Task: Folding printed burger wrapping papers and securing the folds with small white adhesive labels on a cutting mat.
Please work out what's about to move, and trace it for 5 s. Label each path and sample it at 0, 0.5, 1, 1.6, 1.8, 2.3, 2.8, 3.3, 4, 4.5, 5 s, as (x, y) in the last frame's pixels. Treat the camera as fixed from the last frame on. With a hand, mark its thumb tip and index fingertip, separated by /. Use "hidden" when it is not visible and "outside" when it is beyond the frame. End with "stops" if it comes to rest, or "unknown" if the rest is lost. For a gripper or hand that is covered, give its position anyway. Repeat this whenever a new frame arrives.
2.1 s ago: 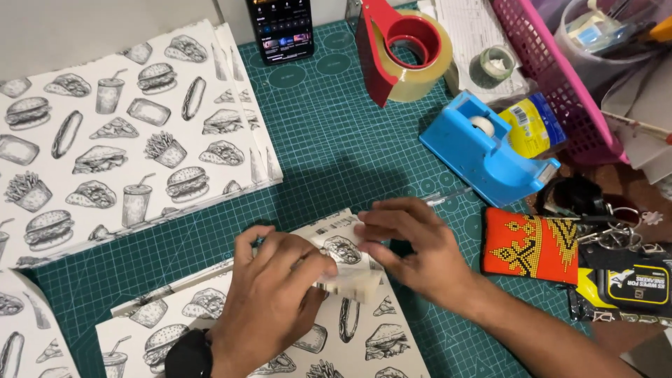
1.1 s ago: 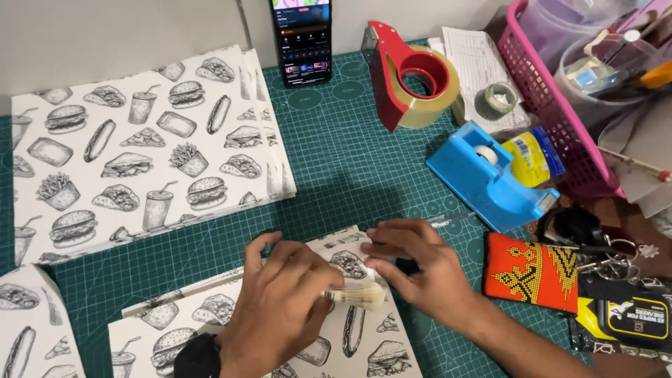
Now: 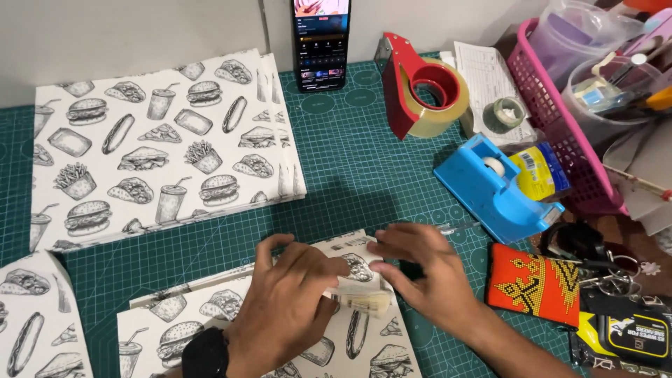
left hand: (339, 295)/(345, 275) (331, 290)/(343, 278) (333, 293)/(343, 285) (326, 290)/(345, 283) (325, 291)/(343, 280) (338, 293)/(344, 289) (331, 290)/(346, 287) (332, 287)/(344, 290) (336, 292)/(346, 283) (327, 291)/(342, 275) (326, 289)/(346, 277)
right hand: (375, 271)/(379, 238) (387, 266)/(387, 242) (379, 285)/(384, 263) (377, 282)/(379, 258) (390, 265)/(388, 246) (382, 283)/(386, 266) (374, 279)/(379, 257) (375, 271)/(373, 251) (380, 284)/(377, 264) (373, 272)/(381, 242) (376, 271)/(374, 244)

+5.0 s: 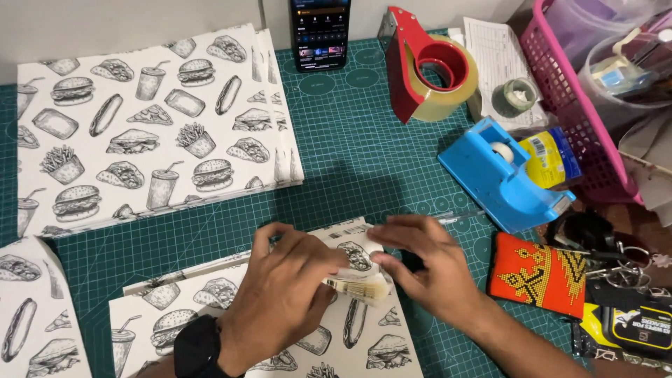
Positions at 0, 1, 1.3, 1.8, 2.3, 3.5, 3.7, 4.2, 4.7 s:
batch of fast-food print wrapping papers: (265, 344) (267, 345) (266, 345) (266, 345) (268, 344) (261, 364) outside outside (300, 312)
left hand: (325, 278)/(345, 267) (334, 279)/(341, 275) (328, 282)/(337, 283) (328, 280)/(336, 283) (329, 281)/(336, 283) (328, 291)/(340, 285) (327, 308)/(334, 315) (339, 325)/(338, 285) outside
right hand: (377, 260)/(375, 233) (396, 264)/(391, 246) (376, 258)/(376, 230) (375, 256)/(376, 232) (376, 258)/(377, 233) (381, 324)/(398, 256) (398, 376)/(380, 267) (385, 313)/(384, 286) (436, 279)/(419, 247)

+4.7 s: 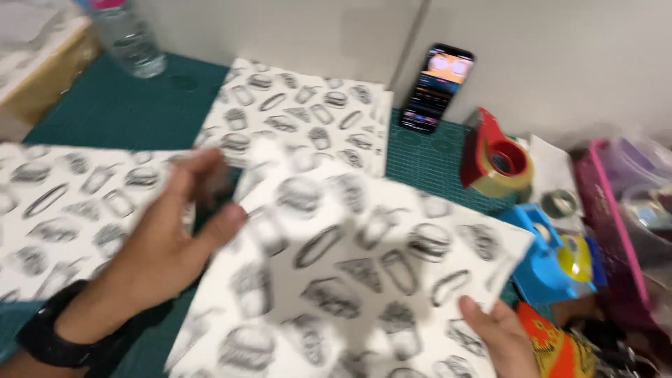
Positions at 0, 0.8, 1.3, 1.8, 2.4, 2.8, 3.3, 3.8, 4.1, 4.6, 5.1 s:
batch of fast-food print wrapping papers: (341, 289) (81, 213) (101, 212) (66, 209) outside outside (50, 201) (3, 171) outside (17, 201) (75, 203)
left hand: (234, 211)/(219, 155) outside outside/(2, 182) outside outside outside outside outside outside outside outside
right hand: (465, 302)/(455, 279) (173, 180)/(188, 177) (167, 184)/(189, 191) (150, 189)/(175, 181) (157, 130)/(192, 139) (143, 142)/(163, 130) (193, 155)/(181, 132) (175, 138)/(172, 123) (145, 147)/(163, 119) (152, 147)/(158, 129) (202, 146)/(208, 135)

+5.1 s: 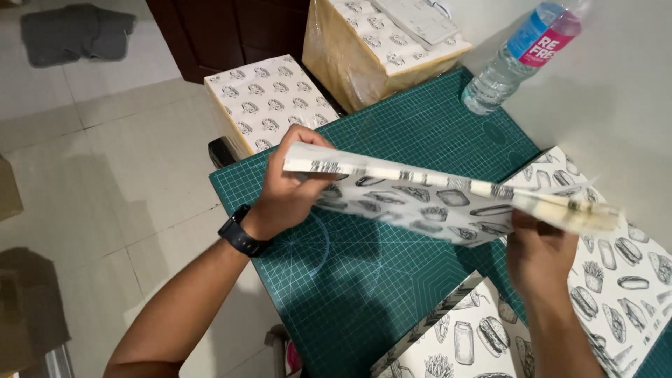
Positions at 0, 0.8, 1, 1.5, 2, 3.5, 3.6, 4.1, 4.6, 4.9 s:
batch of fast-food print wrapping papers: (420, 194) (415, 174) (427, 165) (417, 180) (598, 167) (585, 257) (585, 257) (585, 254) (589, 251) (593, 251)
left hand: (341, 170)/(327, 155) (347, 140)/(339, 100) (345, 158)/(332, 135) (334, 168)/(332, 139) (403, 96)/(360, 104) (510, 225)/(528, 208) (509, 231)/(530, 210) (508, 231)/(511, 226) stops
right hand: (511, 212)/(530, 211) (530, 186)/(551, 180) (534, 211)/(547, 213) (508, 228)/(513, 220) outside outside outside outside outside (605, 346)/(617, 342)

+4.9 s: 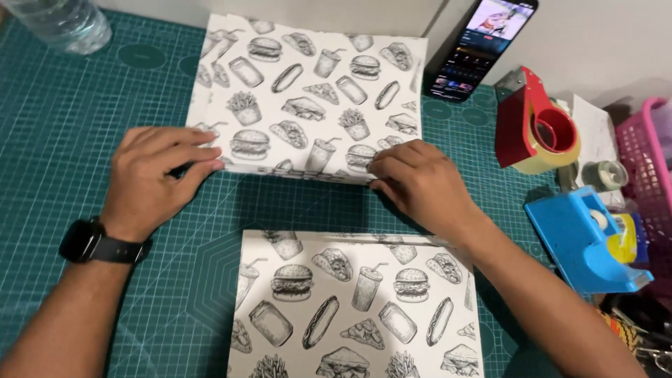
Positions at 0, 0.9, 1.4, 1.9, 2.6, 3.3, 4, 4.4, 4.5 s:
left hand: (221, 164)/(217, 155) (285, 207)/(294, 231) (450, 275)/(451, 241) (423, 270)/(433, 276) (432, 282)/(442, 272) (426, 280)/(436, 278) stops
right hand: (370, 184)/(373, 173) (475, 267)/(489, 241) (471, 287)/(471, 266) (464, 284)/(485, 276) (466, 271)/(501, 247) (487, 284)/(518, 269) (472, 274)/(485, 260) (469, 272)/(491, 250) (470, 283)/(498, 268)

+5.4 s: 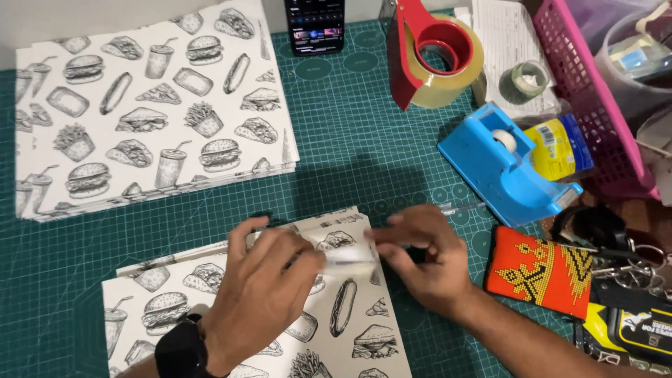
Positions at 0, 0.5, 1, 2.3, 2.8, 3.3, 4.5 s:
right hand: (383, 248)/(384, 232) (371, 246)/(388, 209) (365, 244)/(380, 210) (364, 240)/(373, 229) (364, 249)/(367, 233) (378, 251)/(380, 237) (365, 254)/(367, 243)

